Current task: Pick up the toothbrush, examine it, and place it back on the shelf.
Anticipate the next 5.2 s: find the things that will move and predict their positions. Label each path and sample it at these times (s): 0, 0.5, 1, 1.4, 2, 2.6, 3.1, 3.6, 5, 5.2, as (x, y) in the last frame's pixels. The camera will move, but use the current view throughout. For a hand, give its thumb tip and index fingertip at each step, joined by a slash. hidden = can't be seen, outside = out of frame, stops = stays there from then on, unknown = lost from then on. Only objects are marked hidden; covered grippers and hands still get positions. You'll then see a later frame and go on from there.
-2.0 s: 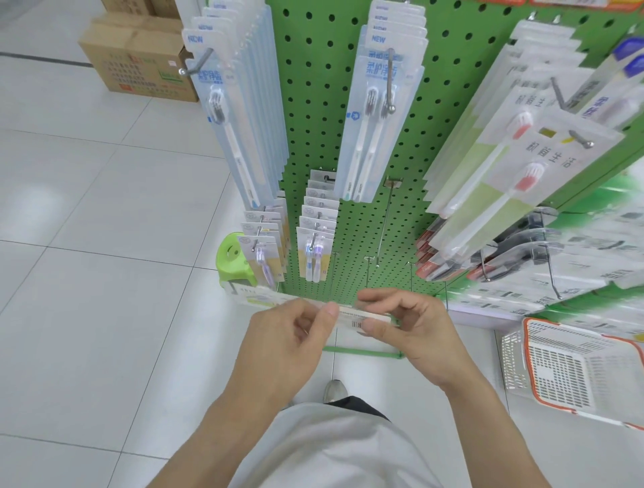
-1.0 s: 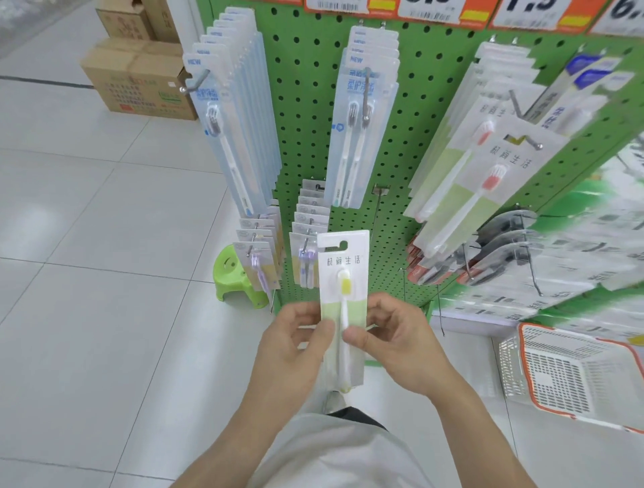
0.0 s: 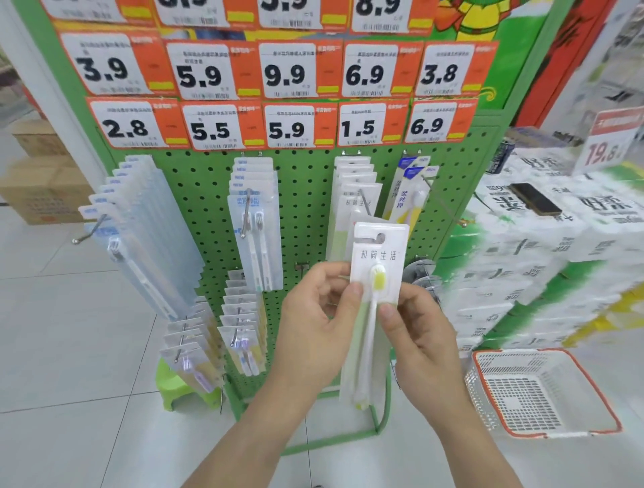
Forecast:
yellow-bristled toothbrush pack: (372, 314) (370, 308) (365, 288) (369, 270) (362, 273) (361, 278) (362, 268) hidden (356, 270) (356, 270)
pink-bristled toothbrush pack: (346, 229) (346, 229) (346, 229) (346, 229) (357, 199) (405, 252) (415, 241) (374, 314) (278, 439) (280, 435)
left hand: (358, 283)/(362, 272) (360, 278)/(364, 274) (354, 251)/(344, 229) (367, 220)/(371, 197) (367, 216)/(373, 205) (365, 210)/(373, 203) (367, 207)/(372, 194) (330, 244)/(338, 232) (244, 362)/(247, 333) (250, 365)/(251, 331)
right hand: (382, 304)/(374, 290) (379, 294)/(371, 286) (375, 277)/(366, 282) (397, 241)/(397, 231) (374, 184)/(365, 182) (418, 168)/(397, 166) (470, 158)/(451, 146) (405, 231)/(385, 222) (267, 385)/(267, 365) (272, 370)/(272, 368)

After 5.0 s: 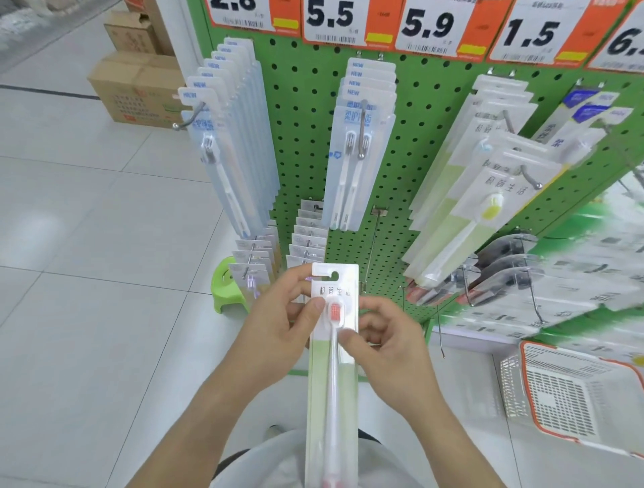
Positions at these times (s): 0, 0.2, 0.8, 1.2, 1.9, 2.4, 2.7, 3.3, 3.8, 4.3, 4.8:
pink-bristled toothbrush pack: (333, 377) (334, 376) (335, 370) (333, 366) (313, 348) (310, 307) (303, 306) (303, 299) (303, 305) (322, 303) (314, 304)
left hand: (319, 299)/(326, 270) (324, 304)/(332, 269) (327, 337)/(325, 270) (326, 355)/(308, 274) (308, 364)/(298, 288) (307, 342)/(312, 338) (300, 355)/(305, 342) (313, 372)/(309, 319) (315, 375)/(307, 318) (318, 365)/(322, 335) (303, 362)/(309, 338)
right hand: (337, 328)/(342, 308) (345, 314)/(347, 312) (338, 338)/(339, 310) (335, 360)/(336, 307) (322, 384)/(312, 331) (325, 343)/(321, 322) (322, 347)/(321, 317) (320, 341)/(321, 299) (325, 380)/(323, 321) (329, 372)/(333, 345) (321, 355)/(330, 309)

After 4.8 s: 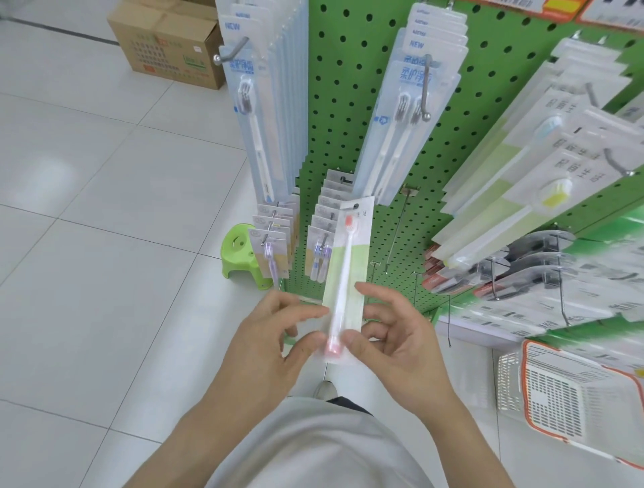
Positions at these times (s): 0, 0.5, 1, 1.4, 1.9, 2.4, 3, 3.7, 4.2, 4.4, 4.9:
pink-bristled toothbrush pack: (344, 279) (338, 271) (344, 284) (341, 287) (336, 298) (325, 319) (339, 335) (341, 333) (345, 329) (336, 314) (334, 324)
left hand: (321, 337)/(330, 313) (326, 344)/(332, 327) (327, 346)/(339, 329) (324, 334)/(338, 325) (337, 356)/(332, 332) (331, 312)/(329, 309) (327, 300)/(308, 289) (310, 301)/(298, 291) (295, 290)/(293, 298) (272, 283)/(276, 294) (291, 302)/(274, 289)
right hand: (341, 332)/(355, 287) (350, 336)/(346, 306) (345, 336)/(349, 303) (343, 343)/(349, 310) (341, 347)/(344, 321) (345, 350)/(342, 340) (339, 325)/(344, 310) (335, 328)/(349, 328) (376, 328)/(383, 334) (399, 316)/(414, 326) (383, 336)/(407, 329)

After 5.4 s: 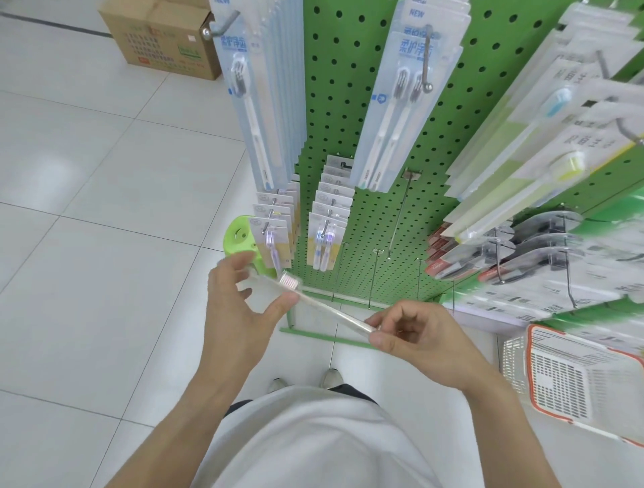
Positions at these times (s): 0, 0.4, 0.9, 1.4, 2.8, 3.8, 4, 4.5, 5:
pink-bristled toothbrush pack: (320, 305) (311, 306) (366, 301) (471, 282) (513, 207) (521, 208) (519, 209) (525, 204) (528, 202)
blue-bristled toothbrush pack: (519, 140) (519, 140) (519, 140) (519, 140) (519, 140) (607, 68) (641, 124) outside (588, 275)
left hand: (292, 293)/(257, 257) (297, 297)/(315, 302) (356, 307)/(357, 318) (464, 291)/(470, 293) (643, 105)/outside outside (643, 91)/outside outside outside
right hand: (365, 336)/(384, 339) (335, 368)/(354, 343) (356, 344)/(369, 323) (523, 288)/(512, 271) (641, 161)/(617, 176) outside/(638, 37) outside outside outside

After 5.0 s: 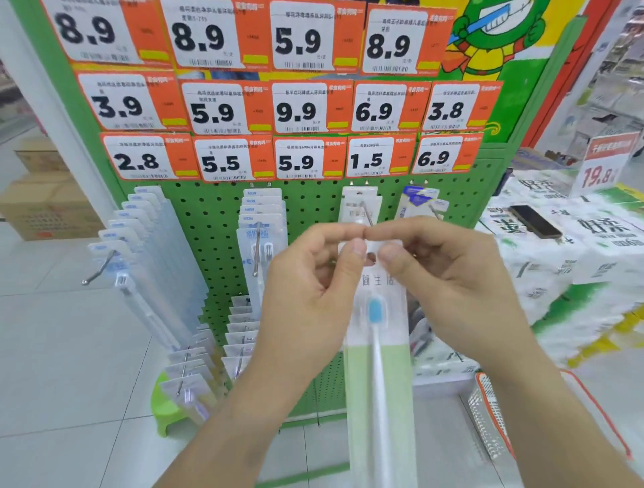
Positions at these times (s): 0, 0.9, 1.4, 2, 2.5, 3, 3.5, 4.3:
blue-bristled toothbrush pack: (379, 372) (275, 482) (269, 476) (268, 476) (264, 466) (258, 435) (256, 428) (247, 398)
left hand: (359, 241)/(368, 227) (258, 387)/(257, 353) (252, 420)/(253, 371) (262, 446)/(254, 366) (258, 431)/(261, 421) (252, 419)/(254, 413) (252, 430)/(256, 450) (243, 434)/(248, 445)
right hand: (384, 246)/(367, 238) (277, 388)/(274, 350) (276, 398)/(269, 347) (273, 429)/(274, 344) (272, 424)/(262, 411) (269, 424)/(262, 388) (274, 453)/(264, 381) (272, 455)/(265, 407)

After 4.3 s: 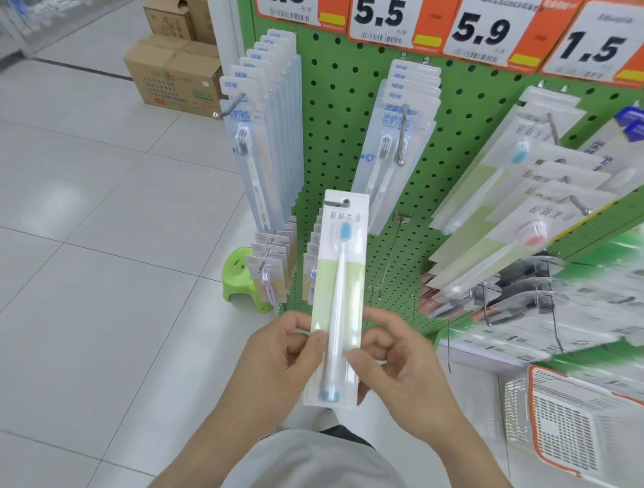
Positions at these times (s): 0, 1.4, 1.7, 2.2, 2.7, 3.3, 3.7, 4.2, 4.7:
blue-bristled toothbrush pack: (337, 297) (318, 303) (324, 313) (323, 323) (317, 351) (311, 350) (317, 359) (319, 374) (318, 384)
left hand: (323, 328)/(325, 339) (313, 368)/(331, 326) (318, 385)/(336, 350) (334, 400)/(330, 372) (322, 380)/(309, 381) (309, 359)/(299, 357) (312, 355)/(300, 342) (312, 340)/(310, 326) (303, 329)/(288, 314)
right hand: (346, 357)/(349, 312) (316, 413)/(324, 347) (322, 397)/(334, 346) (335, 392)/(338, 358) (323, 430)/(334, 387) (325, 362)/(317, 360) (314, 375)/(322, 348) (312, 362)/(317, 354) (306, 360)/(317, 335)

